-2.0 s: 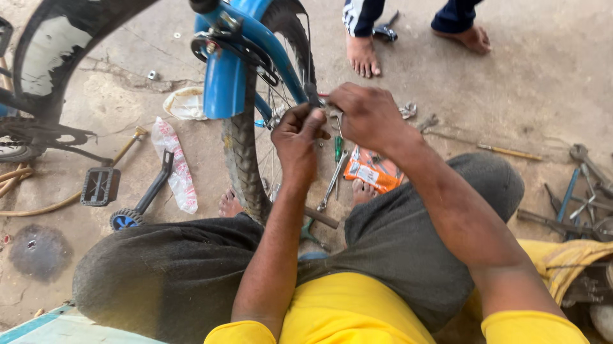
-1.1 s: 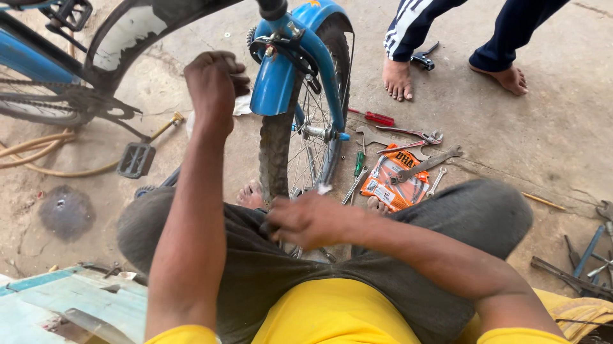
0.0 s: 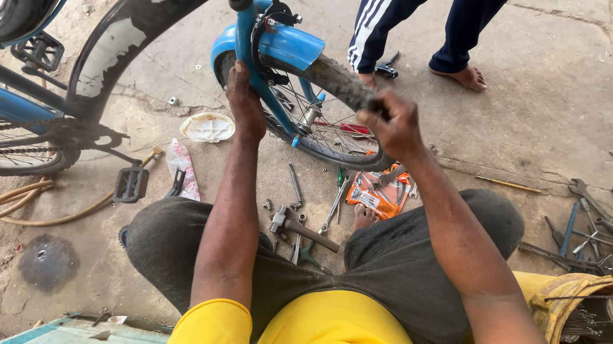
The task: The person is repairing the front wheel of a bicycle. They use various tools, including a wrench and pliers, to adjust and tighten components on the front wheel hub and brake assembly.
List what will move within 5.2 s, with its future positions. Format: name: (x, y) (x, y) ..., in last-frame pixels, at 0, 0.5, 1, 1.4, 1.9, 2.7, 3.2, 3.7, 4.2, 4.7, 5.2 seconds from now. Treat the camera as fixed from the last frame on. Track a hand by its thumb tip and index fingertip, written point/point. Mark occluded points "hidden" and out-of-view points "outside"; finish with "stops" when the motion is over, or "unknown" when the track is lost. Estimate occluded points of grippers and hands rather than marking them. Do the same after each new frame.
blue and black bicycle: (247, 57) (248, 44) (258, 59) (250, 70) (252, 69) (262, 63) (266, 62) (270, 64) (276, 65) stops
small blue axle cap: (296, 141) (296, 141) (296, 141) (296, 141) (296, 141) (329, 135) (325, 126) (326, 129) (329, 130) stops
small black brake pad: (376, 105) (377, 52) (339, 86) (315, 108) (332, 146) (321, 192) stops
left hand: (235, 60)/(251, 61) (284, 74)/(284, 78) (307, 85)/(300, 89) (293, 87)/(291, 94) (291, 92)/(286, 96) (286, 78)/(274, 81) (290, 80)/(278, 84) (295, 81)/(283, 83) (300, 81)/(285, 86) (299, 81)/(286, 83) (301, 80)/(286, 79)
right hand: (358, 115)/(368, 112) (362, 55)/(372, 57) (335, 66)/(344, 63) (312, 113)/(319, 109) (336, 155)/(341, 147) (317, 145)/(323, 150) (328, 128)/(325, 140) (330, 140)/(327, 143) (335, 144)/(331, 143) stops

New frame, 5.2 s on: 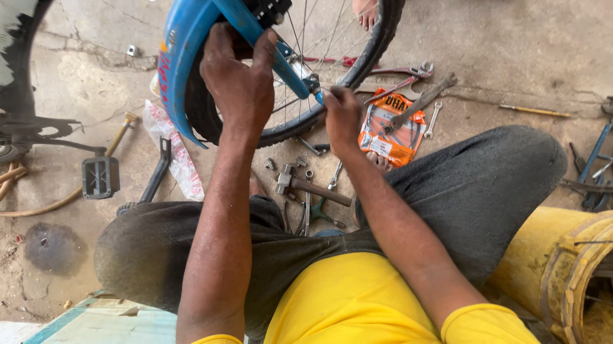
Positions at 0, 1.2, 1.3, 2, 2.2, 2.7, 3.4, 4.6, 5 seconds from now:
blue and black bicycle: (238, 19) (254, 49) (252, 38) (215, 8) (208, 4) (218, 17) (201, 12) (224, 16) (219, 18)
wooden-handled hammer: (312, 188) (312, 188) (312, 188) (299, 182) (313, 172) stops
small blue axle cap: (320, 97) hidden hidden hidden hidden (351, 210) stops
long offset ring spanner: hidden hidden hidden hidden hidden hidden hidden (345, 66) (262, 109)
small silver open-end spanner: (306, 215) (306, 215) (306, 215) (309, 169) (310, 155) (322, 96) (317, 99) (329, 113) (329, 113)
left hand: (271, 34)/(251, 35) (253, 25)/(244, 37) (254, 26)/(239, 29) (196, 34)/(152, 0) (225, 24)/outside (230, 24)/outside (215, 7)/outside (223, 14)/outside (222, 14)/outside
right hand: (325, 100)/(322, 95) (306, 192)/(298, 186) (302, 193)/(297, 187) (300, 180)/(313, 179) (307, 159)/(312, 159) (323, 105)/(327, 98) (313, 101)/(327, 111) (363, 70)/(364, 65) (238, 146)/(218, 133)

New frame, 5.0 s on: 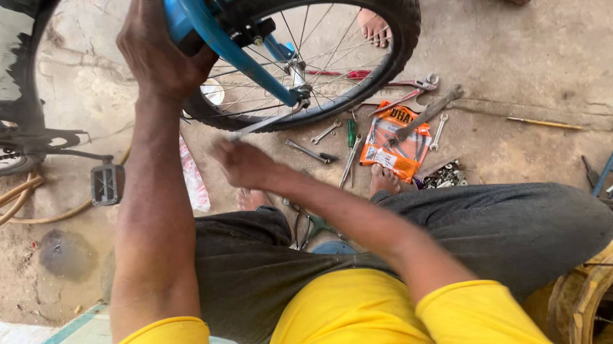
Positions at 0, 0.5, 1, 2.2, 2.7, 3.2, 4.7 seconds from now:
blue and black bicycle: (211, 33) (211, 32) (214, 28) (211, 26) (215, 26) (225, 26) (210, 18)
wooden-handled hammer: (310, 191) (310, 191) (309, 192) (315, 148) (327, 145) (303, 197) (303, 197)
long offset ring spanner: (259, 124) (309, 119) (316, 148) (316, 148) (316, 148) (319, 139) (356, 93)
left hand: (215, 29)/outside (220, 26)/outside (221, 27)/outside (224, 21)/outside (219, 17)/outside (231, 12)/(196, 13) (211, 13)/outside
right hand: (236, 159)/(216, 146) (304, 124)/(306, 113) (320, 196)/(320, 188) (304, 161)/(310, 158) (313, 158)/(319, 159) (312, 151)/(313, 144) (327, 101)/(339, 103)

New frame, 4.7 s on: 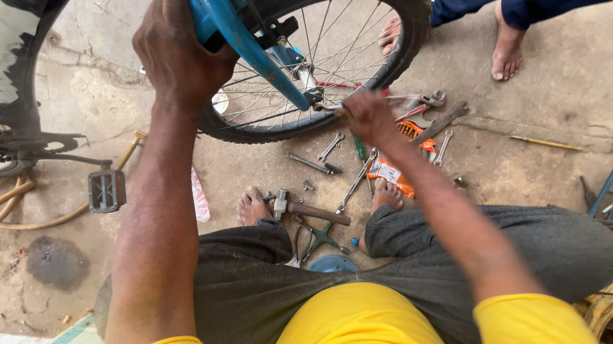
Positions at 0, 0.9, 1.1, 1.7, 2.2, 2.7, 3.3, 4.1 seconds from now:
blue and black bicycle: (230, 29) (237, 21) (238, 18) (238, 28) (224, 21) (214, 27) (218, 26) (194, 21)
long offset ring spanner: (369, 105) (281, 111) (281, 131) (380, 93) (375, 96) (352, 117) (367, 111) (380, 101)
left hand: (230, 23)/outside (245, 19)/outside (251, 16)/outside (249, 22)/outside (241, 27)/outside (246, 31)/(199, 10) (240, 29)/(199, 14) (231, 35)/(189, 12)
right hand: (337, 111)/(348, 113) (306, 90)/(295, 98) (297, 119)/(290, 128) (354, 102)/(365, 103) (346, 109)/(363, 108) (328, 119)/(342, 120) (336, 116)/(355, 116) (359, 97)/(365, 100)

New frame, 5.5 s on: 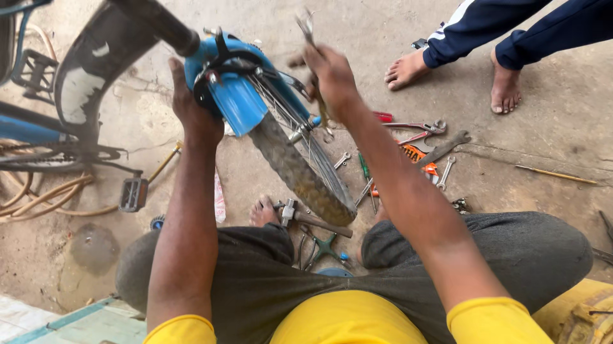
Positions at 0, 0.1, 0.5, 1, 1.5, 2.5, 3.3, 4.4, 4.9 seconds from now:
blue and black bicycle: (206, 76) (205, 69) (208, 62) (210, 73) (206, 81) (217, 74) (216, 71) (216, 67) (211, 80)
long offset ring spanner: (316, 75) (295, 53) (283, 53) (356, 178) (352, 177) (343, 175) stops
left hand: (168, 62)/(206, 52) (168, 60)/(205, 49) (165, 61)/(210, 58) (165, 65)/(209, 75) (162, 77)/(195, 87) (256, 76)/(249, 90) (249, 75)/(247, 86) (266, 90)/(257, 93) (255, 91)/(252, 98)
right hand: (307, 48)/(297, 63) (286, 22)/(276, 40) (260, 30)/(252, 42) (338, 162)/(340, 162) (284, 188)/(302, 134) (330, 72)/(349, 45) (327, 65)/(350, 47) (332, 67)/(351, 45) (328, 80)/(349, 49)

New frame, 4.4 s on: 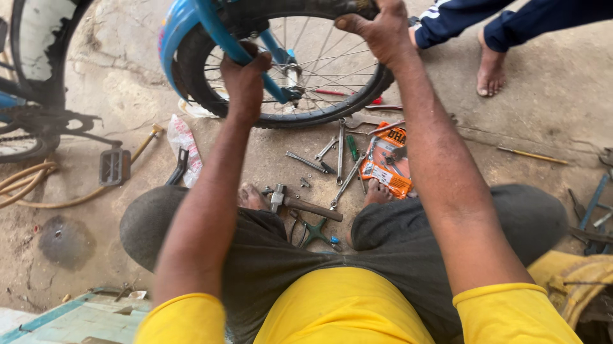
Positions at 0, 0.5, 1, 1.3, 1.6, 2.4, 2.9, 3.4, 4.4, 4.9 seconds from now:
blue and black bicycle: (216, 29) (211, 42) (246, 60) (232, 43) (214, 31) (228, 34) (220, 30) (225, 26) (222, 17) (224, 18)
small silver open-end spanner: (326, 149) (326, 149) (326, 149) (326, 149) (328, 151) (369, 120) (296, 84) (282, 72) (299, 74) hidden
left hand: (269, 56)/(259, 59) (257, 57)/(254, 65) (253, 52)/(261, 54) (224, 51)/(249, 37) (220, 43)/(251, 36) (239, 41)/(260, 33) (234, 44)/(254, 32) (236, 46)/(256, 47) (234, 44)/(256, 37) (237, 47)/(252, 43)
right hand: (337, 30)/(353, 10) (333, 45)/(353, 12) (391, 68)/(396, 67) (342, 131)/(339, 129) (326, 148)/(322, 145) (380, 99)/(375, 102) (288, 88)/(287, 89) (268, 54)/(261, 61) (289, 70)/(289, 60) (264, 44)/(265, 38)

